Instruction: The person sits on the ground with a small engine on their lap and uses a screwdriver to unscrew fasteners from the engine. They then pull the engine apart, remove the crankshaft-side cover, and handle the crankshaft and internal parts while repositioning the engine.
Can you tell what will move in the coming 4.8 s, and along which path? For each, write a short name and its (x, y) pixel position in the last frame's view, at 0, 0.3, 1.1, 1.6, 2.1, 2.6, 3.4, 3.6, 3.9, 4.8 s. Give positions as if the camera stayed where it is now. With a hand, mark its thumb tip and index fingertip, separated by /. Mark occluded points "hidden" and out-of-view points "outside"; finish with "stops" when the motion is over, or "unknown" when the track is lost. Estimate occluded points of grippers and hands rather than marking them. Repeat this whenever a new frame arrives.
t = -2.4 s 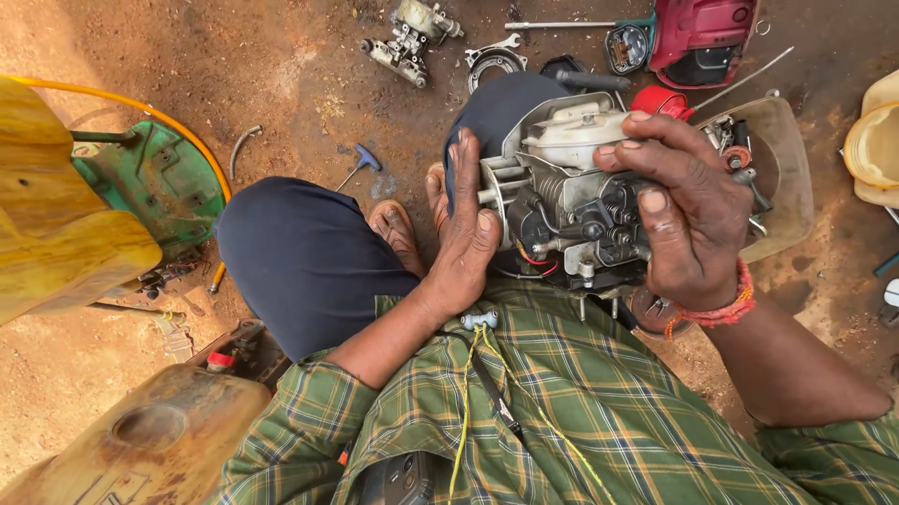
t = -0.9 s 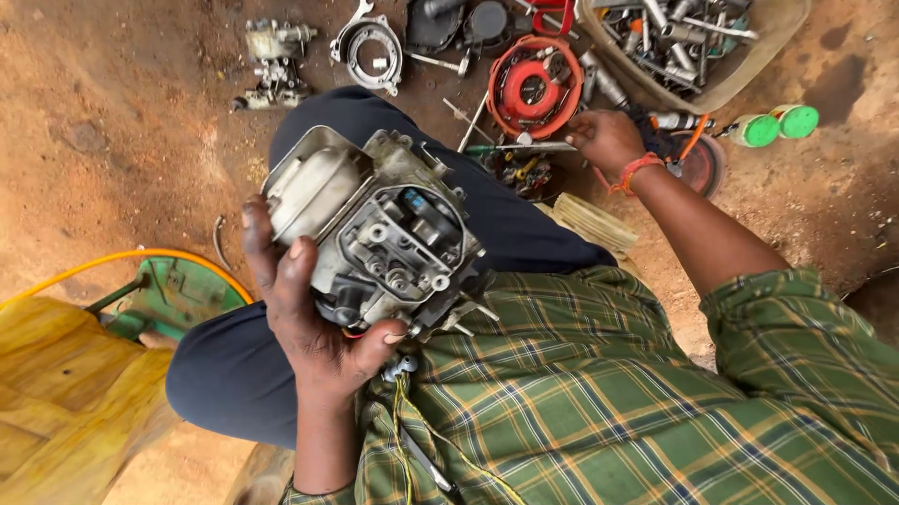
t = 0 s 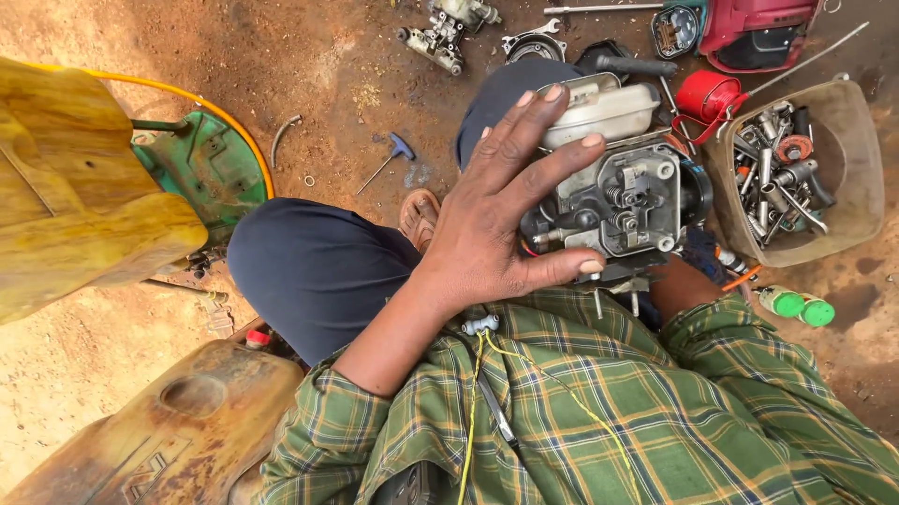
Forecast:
small metal engine with white cover: (607, 189) (614, 197) (613, 216) (588, 220) (584, 209) (571, 216) (573, 202) (570, 202) (563, 209) (574, 200)
green-handled screwdriver: hidden hidden (847, 255) (741, 303) (640, 293) (630, 284) (610, 255) (609, 263) (591, 265) (654, 211)
left hand: (598, 268)/(583, 157) (601, 276)/(586, 158) (610, 284)/(600, 173) (581, 253)/(571, 178) (494, 239)/(476, 180) (517, 289)/(483, 185) (511, 271)/(476, 180) (510, 268)/(478, 171) (513, 268)/(491, 182) (523, 274)/(478, 170)
right hand: (593, 181)/(597, 169) (618, 169)/(624, 163) (882, 300)/(831, 238) (672, 320)/(699, 262) (570, 296)/(608, 258) (561, 262)/(601, 257) (548, 241)/(575, 239) (543, 251)/(571, 248) (534, 253)/(557, 246) (593, 213)/(617, 205)

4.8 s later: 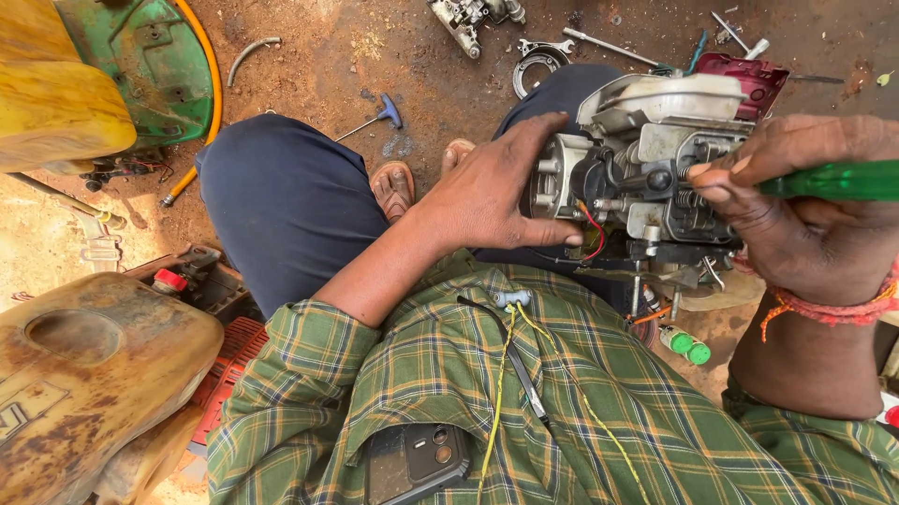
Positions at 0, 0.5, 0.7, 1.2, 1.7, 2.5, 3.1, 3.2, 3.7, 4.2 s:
small metal engine with white cover: (649, 171) (651, 169) (649, 173) (649, 178) (645, 177) (712, 189) (741, 188) (744, 184) (732, 188) (717, 192)
green-handled screwdriver: (787, 182) (787, 186) (780, 186) (776, 200) (763, 189) outside outside outside (824, 240) outside
left hand: (569, 237)/(552, 119) (554, 239)/(567, 126) (564, 233)/(562, 123) (554, 245)/(566, 129) (555, 243)/(560, 131) (685, 288)/(715, 131) (666, 299)/(698, 158) (663, 297)/(693, 154) (660, 298)/(689, 151) (661, 309)/(694, 200)
right hand: (709, 177)/(748, 170) (709, 177)/(752, 165) (704, 180)/(740, 169) (686, 192)/(723, 184) (682, 185)/(717, 175) (778, 215)/(812, 196) (879, 234)/outside (844, 234)/(875, 208) (752, 263)/(788, 202) outside

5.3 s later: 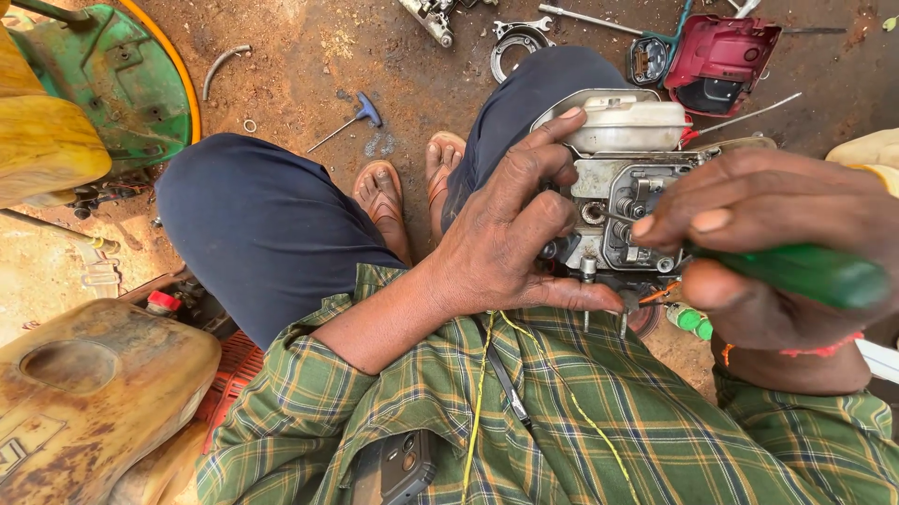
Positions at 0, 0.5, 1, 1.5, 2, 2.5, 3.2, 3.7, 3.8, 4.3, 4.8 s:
small metal engine with white cover: (621, 189) (580, 186) (574, 187) (574, 189) (580, 187) (582, 184) (576, 187) (575, 186) (576, 185) (580, 186) (591, 191)
green-handled screwdriver: (737, 258) (661, 247) (650, 234) (638, 221) (646, 215) (651, 208) (632, 232) (633, 210) (635, 208) (642, 216) (652, 236)
left hand: (610, 313)/(565, 223) (481, 192)/(474, 145) (514, 263)/(500, 142) (517, 259)/(503, 146) (518, 257)/(503, 144) (518, 254)/(498, 142) (516, 253)/(498, 146) (517, 253)/(499, 146) (518, 252)/(500, 146) (519, 259)/(501, 144) (568, 313)/(542, 131)
right hand: (696, 298)/(706, 217) (600, 282)/(620, 228) (598, 273)/(610, 214) (583, 266)/(597, 209) (594, 257)/(608, 209) (594, 250)/(610, 201) (578, 271)/(596, 224) (577, 253)/(594, 205) (578, 252)/(596, 205) (589, 262)/(605, 204) (601, 274)/(613, 210)

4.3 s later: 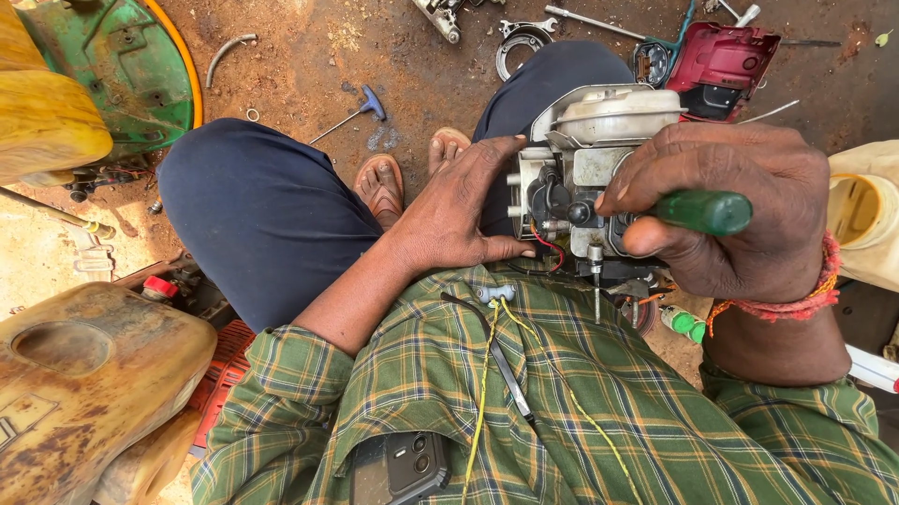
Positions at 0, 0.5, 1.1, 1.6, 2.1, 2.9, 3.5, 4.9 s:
small metal engine with white cover: (598, 182) (621, 183) (685, 187) (687, 176) (679, 182) (482, 165) (482, 186) (458, 176)
green-handled screwdriver: (671, 209) (681, 229) (890, 59) hidden hidden hidden hidden hidden
black cam gear: hidden hidden (702, 202) (687, 188) (674, 190) (464, 120) (495, 213) (492, 225)
left hand: (528, 255)/(516, 139) (581, 308)/(566, 125) (646, 315)/(647, 130) (670, 271)/(611, 98) (659, 268)/(605, 99) (441, 219)/(484, 57) (452, 273)/(513, 130) (470, 263)/(476, 239)
right hand: (617, 253)/(631, 197) (630, 265)/(640, 204) (796, 70)/(790, 95) (629, 215)/(637, 198) (723, 183)/(696, 97) (528, 244)/(560, 145) (512, 222)/(509, 206) (504, 235)/(516, 221)

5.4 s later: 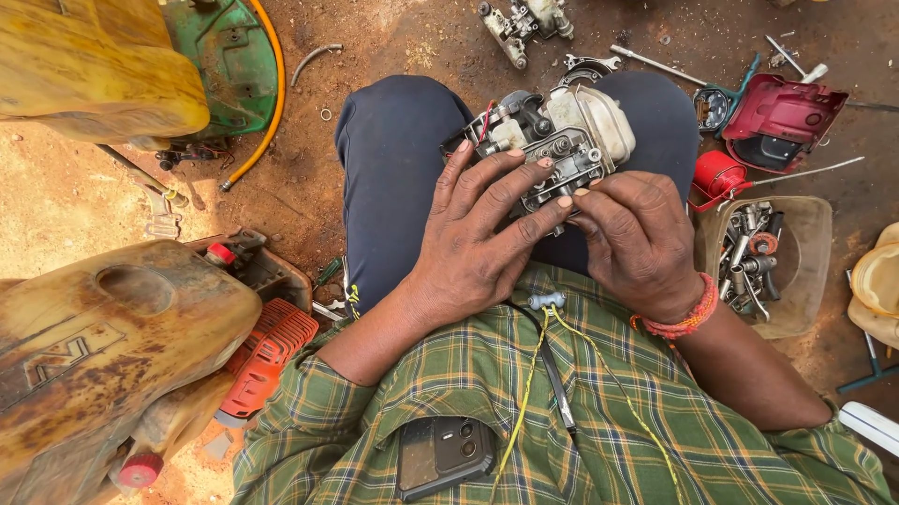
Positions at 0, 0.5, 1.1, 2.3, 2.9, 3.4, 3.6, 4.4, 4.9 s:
small metal engine with white cover: (553, 151) (554, 151) (554, 152) (550, 157) (605, 152) (606, 148) (603, 155) (574, 180) (596, 192)
black cam gear: (570, 207) (573, 203) hidden (572, 199) (760, 146) (650, 234) hidden hidden hidden
left hand: (533, 237)/(567, 205) (543, 248)/(559, 235) (539, 253)/(560, 230) (535, 233)/(547, 204) (588, 246)/(586, 146) (587, 198)/(590, 169) (578, 196)/(570, 181) (493, 80)/(500, 101) (505, 149)/(538, 150)
right hand: (578, 210)/(581, 194) (582, 218)/(591, 224) (581, 237)/(559, 208) (609, 210)/(600, 180) (773, 153)/(781, 159) (656, 243)/(669, 235) (652, 218)/(649, 207) (699, 245)/(712, 181) (672, 236)/(694, 171)

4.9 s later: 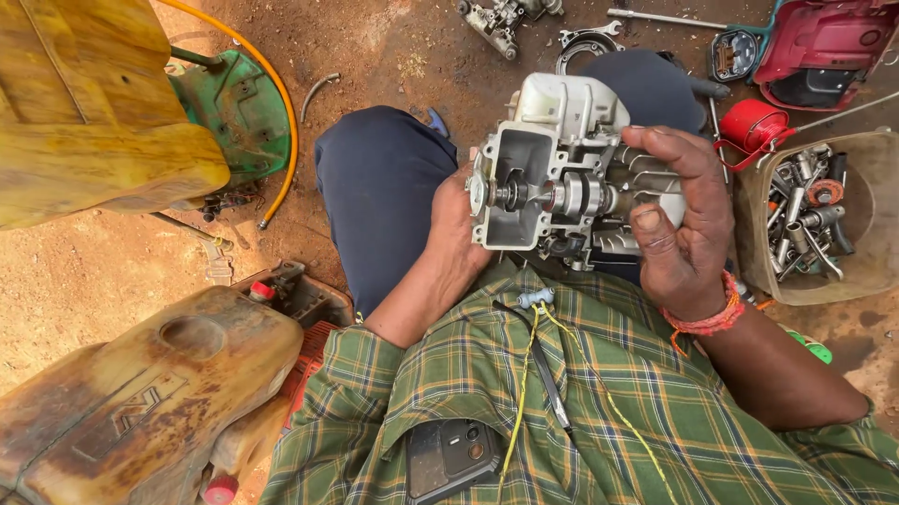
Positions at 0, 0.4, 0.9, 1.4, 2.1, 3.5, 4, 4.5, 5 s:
small metal engine with white cover: (569, 175) (597, 172) (622, 169) (619, 164) (651, 165) (633, 150) (630, 151) (659, 147) (657, 157)
left hand: (482, 148)/(515, 142) (492, 153)/(499, 144) (520, 220)/(535, 137) (528, 184)/(526, 119) (582, 209)/(577, 131) (550, 198)/(565, 132) (549, 190)/(542, 160) (562, 195)/(561, 161) (554, 201)/(574, 167)
right hand: (635, 213)/(651, 138) (711, 183)/(698, 121) (734, 192)/(711, 131) (698, 239)/(710, 167) (785, 141)/(713, 128) (748, 94)/(698, 106) (748, 208)/(767, 201) (637, 233)/(638, 216) (715, 229)/(712, 222)

